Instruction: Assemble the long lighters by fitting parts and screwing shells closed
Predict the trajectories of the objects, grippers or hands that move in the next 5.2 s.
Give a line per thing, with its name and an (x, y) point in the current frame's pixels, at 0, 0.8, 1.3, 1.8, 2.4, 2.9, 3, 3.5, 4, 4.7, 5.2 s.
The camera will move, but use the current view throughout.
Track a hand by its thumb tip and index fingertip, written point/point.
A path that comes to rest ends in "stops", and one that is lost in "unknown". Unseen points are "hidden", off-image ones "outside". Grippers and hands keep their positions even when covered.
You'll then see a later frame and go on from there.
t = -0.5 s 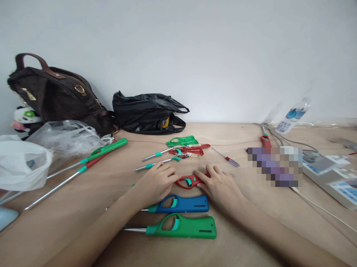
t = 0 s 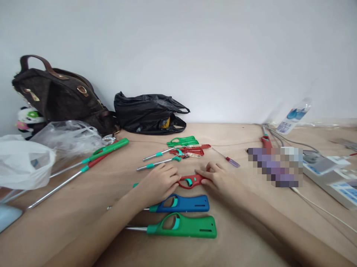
red long lighter: (184, 182) (181, 181) (185, 174) (191, 164) (186, 175) (185, 175) (185, 174) (186, 175) (179, 173) (183, 178) (183, 178)
left hand: (179, 183)/(180, 183) (175, 182)/(180, 181) (181, 181)/(182, 167) (154, 160)/(159, 158) (181, 184)/(180, 161) (173, 174)/(172, 180) (172, 174)/(173, 180) (173, 174)/(176, 178) (175, 175)/(178, 169) (179, 180)/(180, 183) (179, 184)/(181, 184)
right hand: (202, 180)/(195, 171) (205, 184)/(200, 181) (200, 176)/(199, 180) (208, 168)/(206, 169) (200, 177)/(199, 181) (200, 177)/(198, 178) (200, 177)/(198, 176) (200, 178)/(195, 177) (202, 175)/(204, 178) (232, 171)/(227, 176) (236, 182)/(231, 187)

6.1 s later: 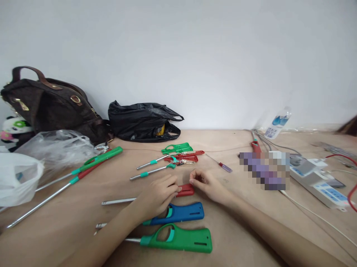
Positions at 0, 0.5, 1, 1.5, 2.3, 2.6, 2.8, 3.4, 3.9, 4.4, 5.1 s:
small purple-handled screwdriver: (220, 164) (220, 164) (220, 164) (220, 164) (217, 160) (222, 160) (223, 149) (204, 167) (205, 167) (196, 177) (196, 171)
right hand: (190, 179)/(191, 183) (190, 181)/(192, 185) (191, 181)/(194, 186) (190, 185)/(193, 188) (221, 163)/(223, 162) (228, 162)/(229, 164) (224, 147)/(227, 148) (208, 160)/(207, 162) (208, 160)/(207, 163) (197, 176)/(194, 177) (198, 165)/(190, 166)

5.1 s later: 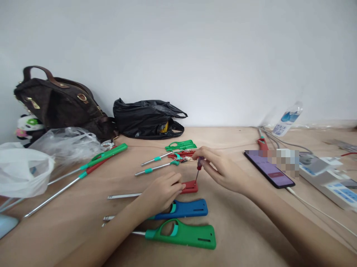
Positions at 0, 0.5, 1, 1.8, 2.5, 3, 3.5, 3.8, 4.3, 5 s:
small purple-handled screwdriver: (199, 168) (201, 171) (203, 172) (203, 172) (201, 171) (200, 172) (201, 171) (203, 169) (204, 170) (201, 175)
right hand: (201, 162)/(193, 163) (201, 161)/(204, 166) (201, 165)/(208, 170) (202, 165)/(208, 169) (203, 166)/(204, 169) (198, 163)/(200, 165) (196, 164)/(203, 166) (206, 163)/(206, 167) (208, 165)/(205, 168) (195, 169)/(202, 170)

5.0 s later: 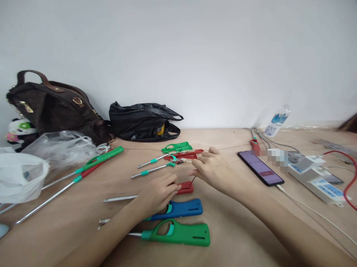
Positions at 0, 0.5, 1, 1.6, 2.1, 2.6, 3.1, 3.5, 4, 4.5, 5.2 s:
red long lighter: (182, 188) (182, 187) (182, 187) (182, 187) (182, 188) (182, 188) (182, 188) (182, 188) (181, 187) (180, 193) (168, 194)
small purple-handled screwdriver: (195, 175) (196, 173) (196, 173) (196, 172) (194, 171) (192, 174) (196, 172) (194, 173) (199, 165) (215, 151) (215, 155)
left hand: (178, 188)/(177, 196) (178, 188)/(178, 195) (178, 188)/(176, 196) (178, 188)/(177, 195) (178, 188)/(177, 194) (177, 188)/(176, 195) (178, 188)/(176, 196) (178, 188)/(177, 196) (178, 190)/(179, 194) (179, 193)/(182, 196) (160, 171)/(167, 165)
right hand: (190, 170)/(197, 170) (195, 169)/(197, 169) (196, 171)/(195, 171) (201, 168)/(193, 172) (198, 169)/(191, 173) (188, 168)/(190, 169) (195, 165)/(197, 169) (194, 170)/(197, 170) (196, 158)/(200, 163) (218, 151)/(219, 151) (203, 158)/(201, 159)

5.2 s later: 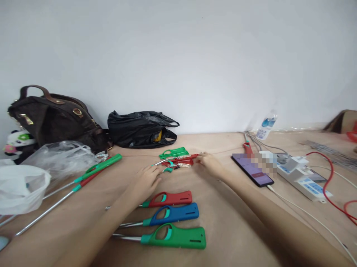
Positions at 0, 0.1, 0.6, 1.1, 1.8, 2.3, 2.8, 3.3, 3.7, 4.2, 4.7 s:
red lighter half shell: (181, 162) (181, 162) (181, 175) (181, 181) (182, 180) (182, 180) (182, 181) (182, 182) (186, 182) stops
lighter inner mechanism with metal tube: (163, 171) (162, 171) (168, 182) (166, 187) (169, 188) (167, 188) (165, 189) (165, 184) (167, 178) stops
teal plastic trigger piece: (171, 163) (171, 163) (173, 174) (174, 182) (175, 182) (176, 165) stops
left hand: (159, 178)/(165, 172) (157, 176)/(166, 169) (162, 183)/(169, 182) (162, 190)/(167, 192) (170, 178)/(171, 181) (168, 169)/(170, 171) (160, 190)/(166, 190) (158, 185)/(161, 189) (157, 179)/(163, 182) stops
right hand: (200, 163)/(197, 164) (193, 168)/(190, 166) (194, 176)/(193, 176) (197, 186)/(195, 187) (197, 183)/(196, 186) (197, 183)/(196, 186) (199, 187)/(195, 189) (200, 184)/(198, 186) (200, 177)/(197, 178) (202, 177)/(197, 178) (201, 179)/(199, 181)

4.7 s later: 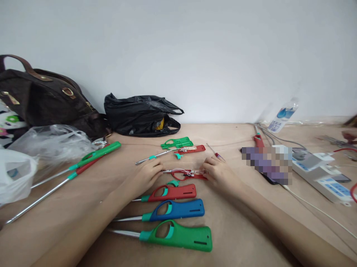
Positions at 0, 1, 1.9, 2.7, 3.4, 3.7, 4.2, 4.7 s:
left hand: (159, 170)/(165, 173) (158, 171)/(164, 175) (159, 172)/(165, 174) (165, 173)/(170, 174) (167, 175)/(167, 179) (166, 175)/(166, 181) (162, 177)/(162, 185) (162, 180)/(171, 182)
right hand: (206, 172)/(203, 174) (215, 156)/(222, 164) (194, 178)/(193, 168) (195, 179)/(192, 175) (195, 177)/(192, 173) (195, 177)/(192, 174) (193, 184)/(192, 179) (194, 179)/(193, 181)

